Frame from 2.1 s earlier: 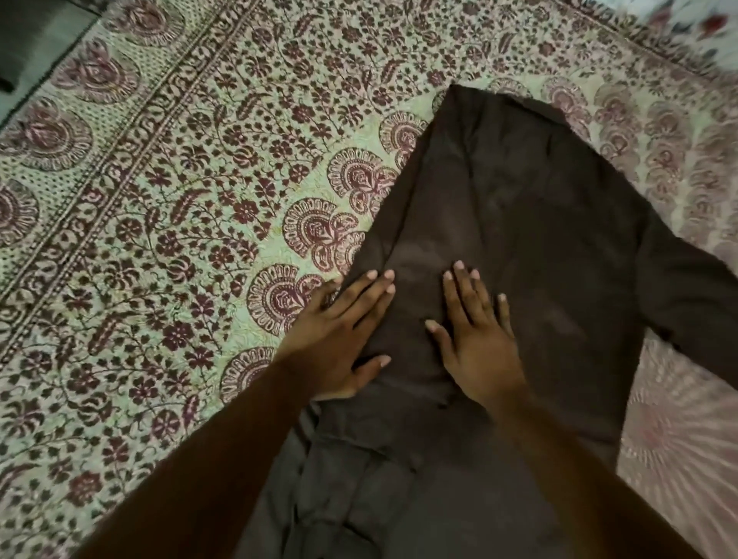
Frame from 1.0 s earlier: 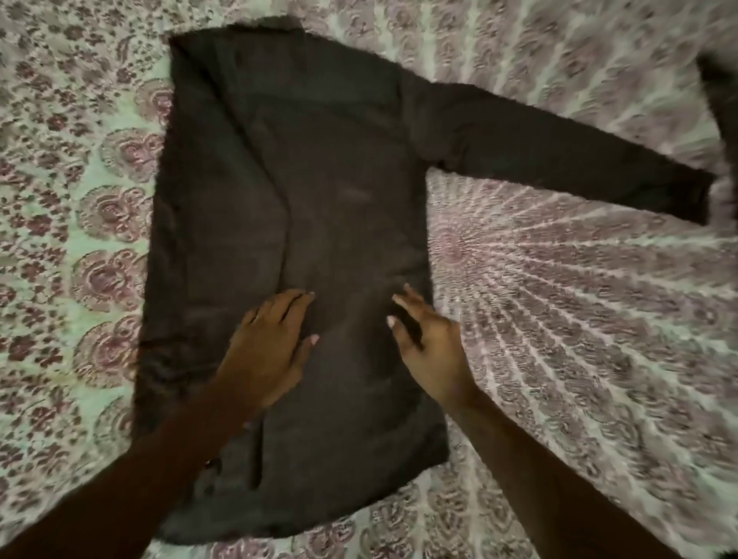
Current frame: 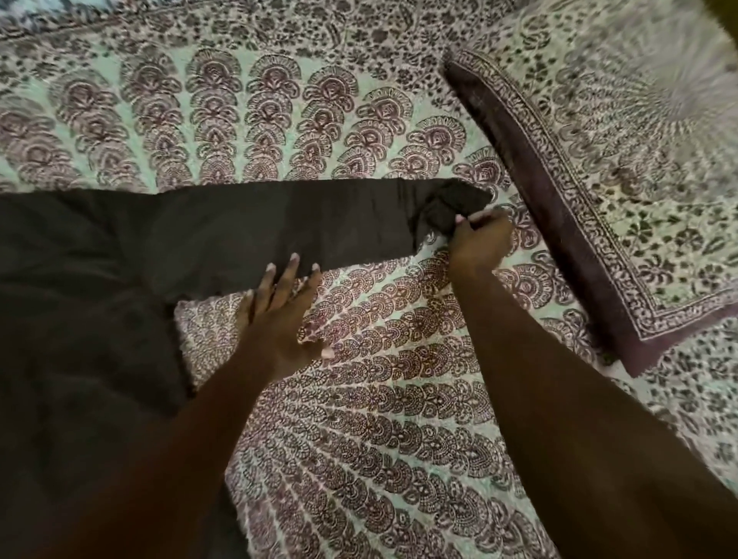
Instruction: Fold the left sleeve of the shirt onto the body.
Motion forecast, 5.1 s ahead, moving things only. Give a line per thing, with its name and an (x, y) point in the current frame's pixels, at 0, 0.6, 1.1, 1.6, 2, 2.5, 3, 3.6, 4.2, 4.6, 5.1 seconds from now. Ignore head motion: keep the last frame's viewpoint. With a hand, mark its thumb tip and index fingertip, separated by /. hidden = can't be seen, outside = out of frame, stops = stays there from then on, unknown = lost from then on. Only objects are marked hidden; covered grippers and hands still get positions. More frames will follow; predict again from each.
dark brown long-sleeved shirt: (63, 398) (51, 451) (150, 456) (171, 418) (157, 413) (147, 417) (128, 418) (81, 440) (71, 424) (90, 424) (103, 435)
left hand: (339, 347)/(314, 263) (175, 322)/(163, 313) outside outside outside outside outside outside outside outside outside
right hand: (459, 220)/(470, 218) (190, 363)/(215, 356) (43, 313)/(81, 291) outside outside outside (61, 411)/(101, 383) outside outside outside (66, 489)/(33, 502)

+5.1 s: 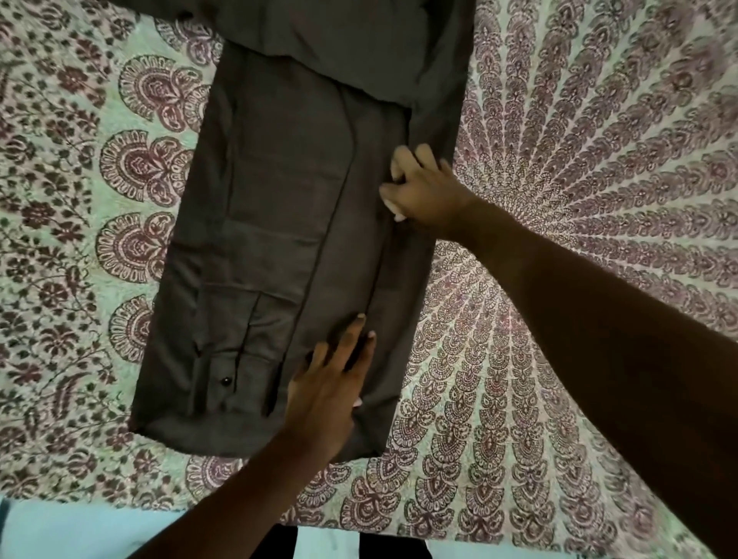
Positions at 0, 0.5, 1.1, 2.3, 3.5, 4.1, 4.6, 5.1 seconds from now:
left hand: (356, 405)/(368, 332) (371, 425)/(374, 341) (367, 418)/(369, 312) (419, 251)/(413, 190) (415, 253)/(408, 193) (416, 250)/(410, 189) (414, 249)/(406, 195) (354, 379)/(370, 313)
right hand: (403, 213)/(400, 205) (387, 359)/(385, 319) (408, 250)/(422, 195) (450, 98)/(454, 52) (443, 102)/(450, 72) (431, 114)/(449, 73) (426, 215)/(442, 182) (386, 373)/(411, 328)

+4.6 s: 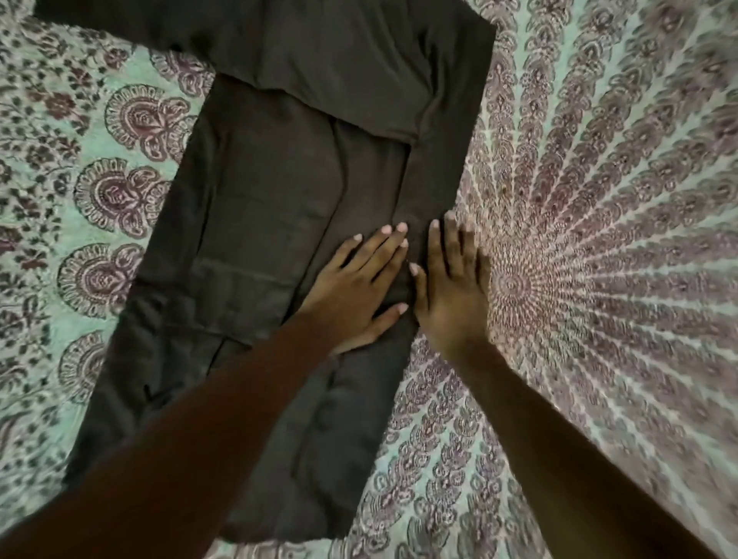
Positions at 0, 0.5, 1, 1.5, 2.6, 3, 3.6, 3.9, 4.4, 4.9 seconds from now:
dark brown long-sleeved shirt: (306, 231) (292, 250) (294, 239) (309, 228) (300, 219) (288, 221) (287, 266) (284, 265) (286, 259) (291, 247)
left hand: (401, 301)/(397, 240) (318, 449)/(342, 373) (310, 439)/(340, 358) (227, 149)/(212, 98) (170, 82)/(166, 39) (263, 320)/(287, 249) (222, 405)/(258, 410) (245, 426)/(250, 410) (246, 443)/(249, 417) (256, 458)/(243, 389)
right hand: (418, 264)/(440, 227) (356, 445)/(390, 394) (333, 491)/(363, 430) (315, 178)/(344, 121) (311, 110)/(334, 97) (351, 191)/(337, 215) (333, 395)/(348, 381) (304, 428)/(335, 384) (332, 409)/(345, 382) (314, 424)/(355, 377)

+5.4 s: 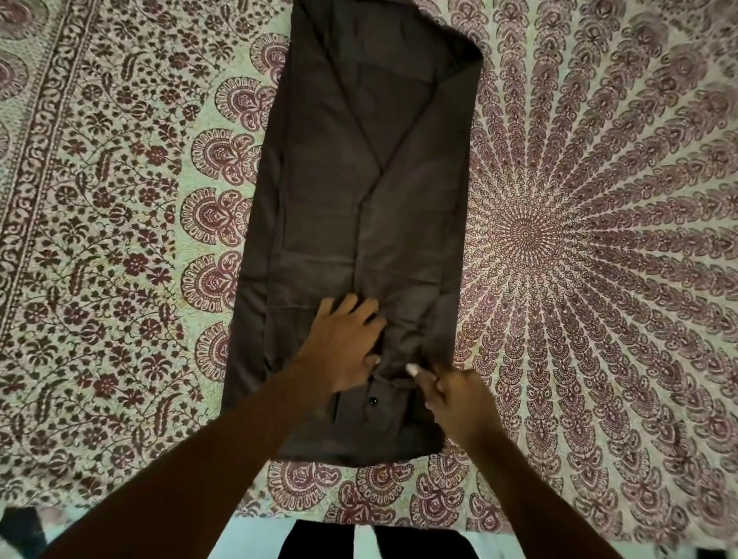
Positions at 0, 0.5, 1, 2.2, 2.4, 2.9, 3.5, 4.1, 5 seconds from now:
dark brown long-sleeved shirt: (360, 225) (363, 228) (364, 218) (366, 212) (367, 215) (367, 208) (361, 206) (359, 222) (360, 221)
left hand: (379, 352)/(383, 314) (390, 276)/(385, 229) (387, 187)/(376, 172) (378, 184)/(375, 176) (379, 183)/(375, 174) (379, 186)/(375, 174) (379, 181)/(374, 169) (377, 300)/(383, 246) (377, 363)/(398, 286)
right hand: (413, 368)/(429, 381) (418, 216)/(431, 214) (464, 57)/(484, 57) (452, 39)/(469, 36) (445, 59)/(463, 44) (421, 109)/(428, 90) (420, 185)/(426, 151) (417, 293)/(429, 267) (409, 388)/(431, 324)

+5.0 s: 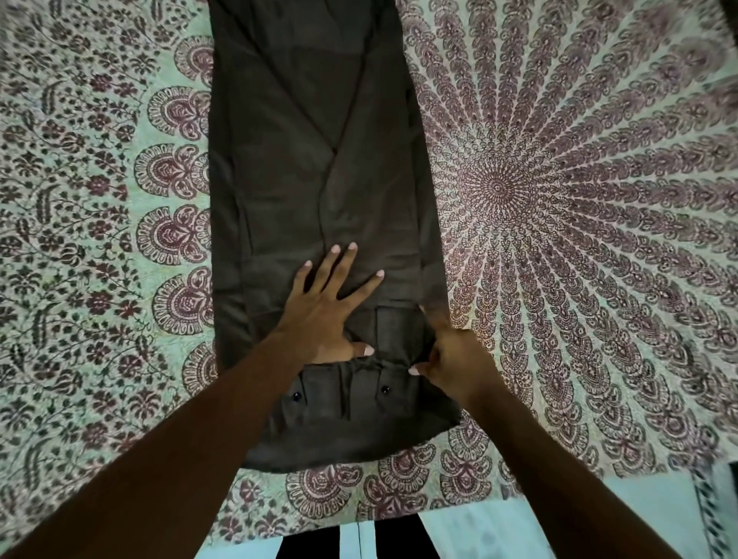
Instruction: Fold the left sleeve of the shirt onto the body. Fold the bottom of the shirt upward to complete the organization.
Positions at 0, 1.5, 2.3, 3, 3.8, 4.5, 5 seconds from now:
dark brown long-sleeved shirt: (325, 207) (308, 151) (315, 136) (316, 126) (315, 126) (316, 113) (309, 42)
left hand: (374, 350)/(378, 266) (236, 258)/(245, 246) (235, 174)/(230, 182) (298, 211)/(284, 167) (301, 230)/(282, 179) (248, 239)/(250, 227) (200, 31)/(190, 40)
right hand: (412, 368)/(421, 298) (405, 251)/(401, 244) (400, 166)/(416, 166) (323, 198)/(324, 163) (346, 227)/(350, 184) (415, 228)/(405, 211) (418, 36)/(412, 20)

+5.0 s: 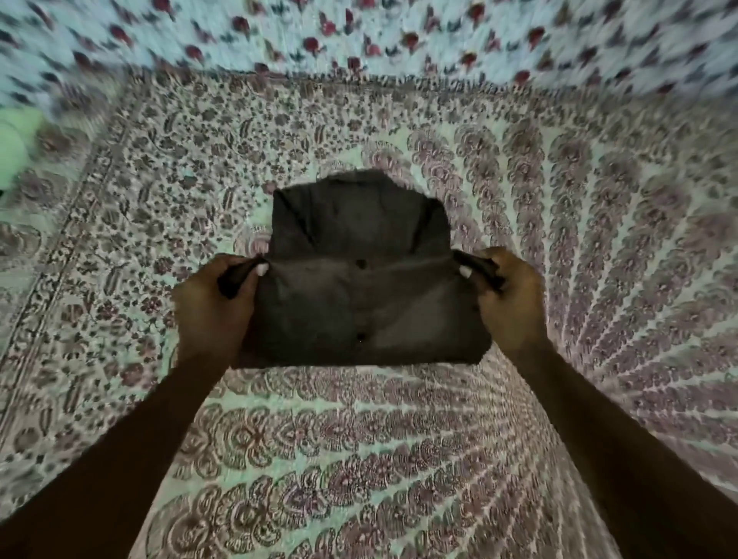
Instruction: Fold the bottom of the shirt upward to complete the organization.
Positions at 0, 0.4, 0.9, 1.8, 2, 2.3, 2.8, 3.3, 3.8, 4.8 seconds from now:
dark brown long-sleeved shirt: (361, 277) (357, 248) (357, 237) (363, 240) (370, 229) (369, 223) (304, 346) outside outside outside
left hand: (258, 266)/(248, 267) (267, 170)/(265, 174) (320, 212)/(306, 195) (295, 275)/(272, 282) (314, 264)/(315, 262) (356, 273)/(359, 264) (221, 337)/(257, 336) outside outside outside
right hand: (470, 273)/(466, 265) (449, 183)/(447, 182) (396, 202)/(407, 178) (323, 238)/(324, 242) (283, 185)/(301, 225) (335, 241)/(353, 223) (336, 370)/(316, 311) outside outside outside

